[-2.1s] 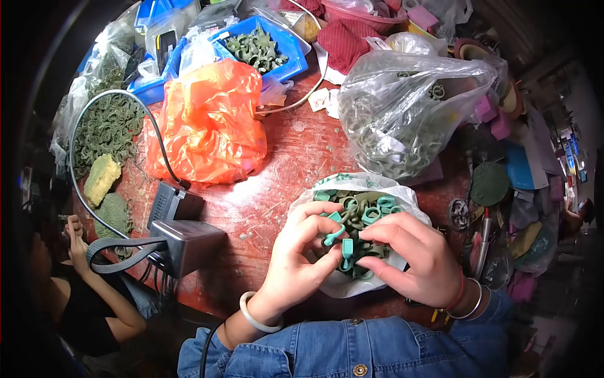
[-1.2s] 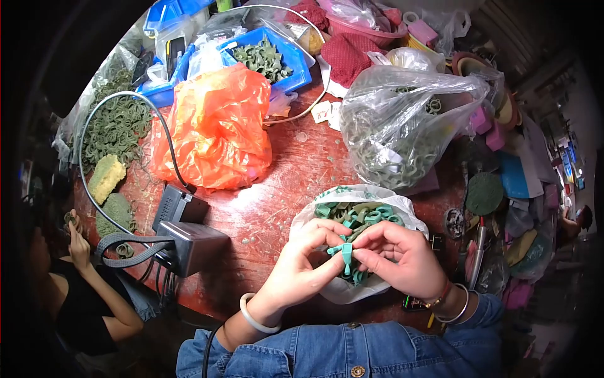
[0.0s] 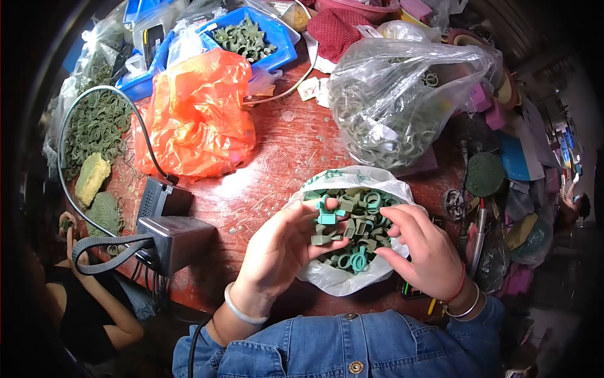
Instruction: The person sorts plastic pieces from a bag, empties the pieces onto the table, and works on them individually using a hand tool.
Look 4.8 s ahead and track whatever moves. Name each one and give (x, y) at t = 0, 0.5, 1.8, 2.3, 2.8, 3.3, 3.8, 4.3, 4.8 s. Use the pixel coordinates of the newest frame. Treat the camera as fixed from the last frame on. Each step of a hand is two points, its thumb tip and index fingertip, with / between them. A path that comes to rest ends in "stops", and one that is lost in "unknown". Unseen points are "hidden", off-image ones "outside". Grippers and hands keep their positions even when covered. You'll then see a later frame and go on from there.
small bunch of teal plastic rings: (327, 215) (326, 214) (324, 217) (314, 211) (314, 219) (299, 214) (304, 213) (314, 221) (314, 223)
left hand: (292, 205)/(327, 202) (294, 205)/(325, 204) (312, 217)/(328, 206) (312, 216)/(319, 205) (330, 231)/(326, 214) (314, 218)/(309, 208) (318, 224)/(318, 205) (335, 240)/(330, 221) (337, 237)/(335, 224)
right hand: (383, 254)/(386, 212) (383, 251)/(383, 199) (363, 246)/(360, 222) (361, 241)/(359, 224) (355, 245)/(346, 225) (355, 230)/(346, 220) (355, 239)/(353, 227) (357, 244)/(353, 232) (362, 236)/(358, 222)

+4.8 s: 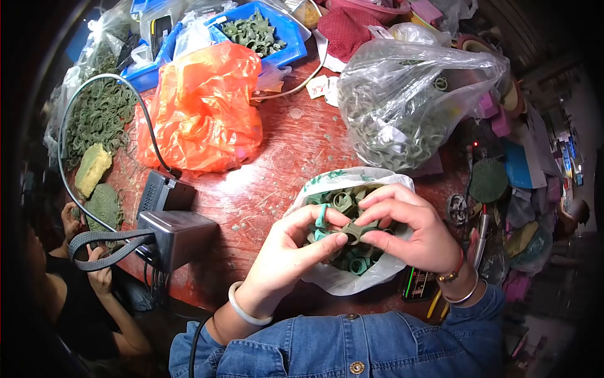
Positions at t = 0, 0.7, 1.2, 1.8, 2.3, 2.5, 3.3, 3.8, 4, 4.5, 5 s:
white plastic bag with green print: (353, 230) (353, 230) (386, 221) (366, 225) (361, 228) (354, 233) (352, 241) (347, 238) (347, 239) (349, 235) (340, 231)
pile of olive and teal plastic rings: (351, 234) (351, 234) (385, 227) (369, 241) (377, 234) (370, 241) (365, 251) (361, 249) (361, 249) (362, 244) (347, 224)
small bunch of teal plastic rings: (321, 223) (337, 217) hidden hidden hidden hidden hidden hidden hidden hidden hidden
left hand: (344, 238)/(342, 225) (345, 255)/(353, 229) (353, 252)/(346, 233) (355, 272)/(366, 212) (362, 261)/(361, 206) (359, 249)/(357, 207) (341, 247)/(354, 217) (335, 243)/(350, 222) (339, 245)/(352, 222) (337, 237)/(334, 221) (348, 246)/(346, 232)
right hand: (368, 238)/(365, 224) (400, 242)/(409, 196) (430, 194)/(427, 173) (404, 236)/(417, 176) (416, 208)/(394, 192) (409, 214)/(383, 199) (399, 224)/(374, 216) (388, 218)/(364, 214) (388, 219)/(365, 214) (391, 208)/(373, 190) (374, 243)/(371, 228)

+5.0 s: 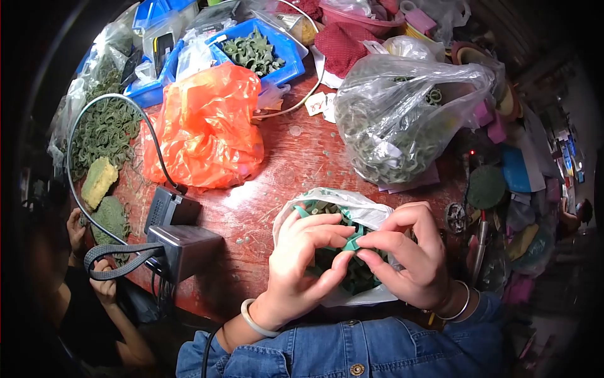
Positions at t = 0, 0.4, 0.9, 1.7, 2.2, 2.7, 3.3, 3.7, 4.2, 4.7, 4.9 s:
white plastic bag with green print: (340, 244) (340, 244) (340, 244) (340, 244) (340, 244) (354, 248) (301, 206) (325, 213) (331, 212) (330, 207) (344, 210)
pile of olive and teal plastic rings: (344, 246) (344, 246) (344, 246) (344, 246) (344, 246) (356, 251) hidden hidden hidden (343, 208) (343, 208)
left hand: (346, 257)/(344, 244) (349, 259)/(348, 247) (351, 256)/(346, 245) (349, 256)/(346, 245) (351, 256)/(347, 245) (316, 232)/(322, 221) (247, 222)/(246, 178) (265, 211)/(268, 185) (267, 213)/(286, 205) (257, 212)/(265, 190) (287, 221)/(282, 192)
right hand: (370, 254)/(366, 239) (370, 251)/(368, 239) (370, 250)/(366, 241) (370, 251)/(367, 245) (370, 256)/(370, 248) (373, 244)/(374, 213) (350, 245)/(334, 221) (348, 280)/(350, 239) (342, 185)/(355, 170) (375, 208)/(387, 195) (384, 258)/(395, 234)

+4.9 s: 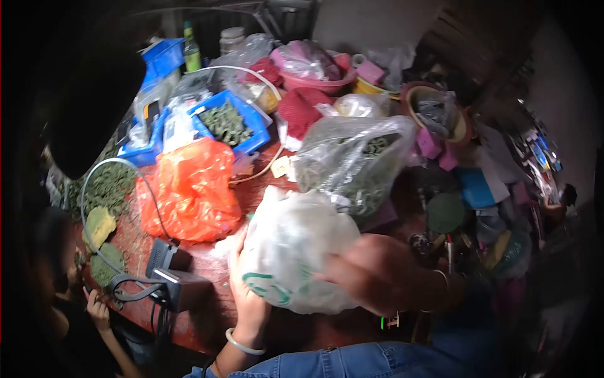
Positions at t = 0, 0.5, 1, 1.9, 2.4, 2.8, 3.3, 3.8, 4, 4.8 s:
white plastic bag with green print: (300, 250) (320, 114) (271, 143) stops
yellow-handled carving tool: hidden hidden hidden (442, 243) (442, 243) (438, 246) (482, 263) (391, 321) (395, 304) (361, 275)
left hand: (262, 264)/(257, 242) (295, 274)/(282, 249) (284, 269)/(281, 249) (293, 269)/(290, 259) (290, 269)/(284, 267) (280, 274)/(278, 270) (292, 282)/(294, 282) (312, 284)/(317, 275) (313, 284)/(316, 275) (295, 272)/(286, 263)
right hand: (327, 279)/(324, 259) (388, 74)/(392, 71) (336, 177)/(337, 169) (430, 305)/(433, 305) (455, 292)/(459, 291) (443, 249)/(441, 242) (473, 259)/(483, 257) (352, 310)/(360, 307) (361, 299)/(356, 297) (336, 286)/(349, 269)

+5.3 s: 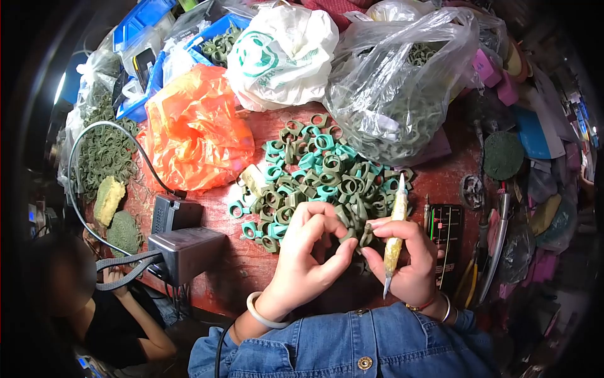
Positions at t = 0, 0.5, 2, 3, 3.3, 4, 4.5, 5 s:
yellow-handled carving tool: (395, 233) (400, 235) (403, 261) (398, 234) (402, 235) (400, 236) (407, 236) (419, 238)
left hand: (350, 244)/(341, 233) (353, 242)/(350, 228) (344, 239)/(350, 221) (348, 240)/(348, 226) (345, 235)/(348, 224) (332, 242)/(348, 229) (361, 260)/(356, 230) (345, 238)/(348, 228)
right hand: (364, 250)/(379, 229) (368, 249)/(382, 230) (389, 275)/(380, 246) (366, 251)/(372, 225) (368, 252)/(378, 223) (369, 253)/(378, 224) (367, 256)/(382, 227) (371, 258)/(393, 232)

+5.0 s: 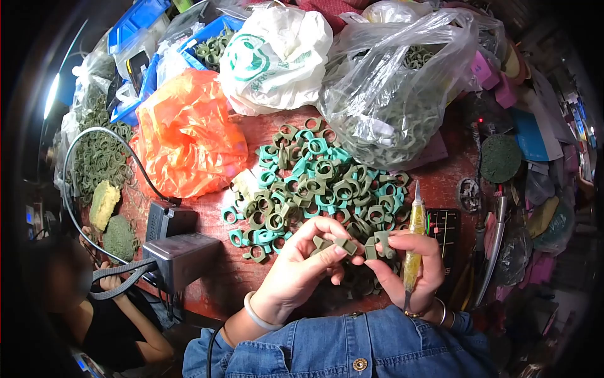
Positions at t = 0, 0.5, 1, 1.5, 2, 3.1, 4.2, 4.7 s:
yellow-handled carving tool: (413, 246) (410, 244) (393, 254) (392, 247) (386, 237) (393, 242) stops
small bunch of olive plastic rings: (343, 248) (343, 249) (341, 252) (334, 251) (303, 240) (342, 247) (342, 242) (346, 248)
left hand: (339, 246)/(342, 235) (348, 265)/(356, 230) (357, 267)/(357, 243) (339, 257)/(342, 240) (326, 235)/(321, 233) (346, 253)/(348, 233) (349, 255)/(350, 220) (347, 244)/(355, 229)
right hand: (366, 265)/(388, 239) (363, 266)/(385, 236) (361, 263)/(365, 253) (362, 259)/(368, 240) (351, 264)/(368, 220) (358, 264)/(371, 236) (359, 262)/(371, 239) (359, 261)/(367, 239)

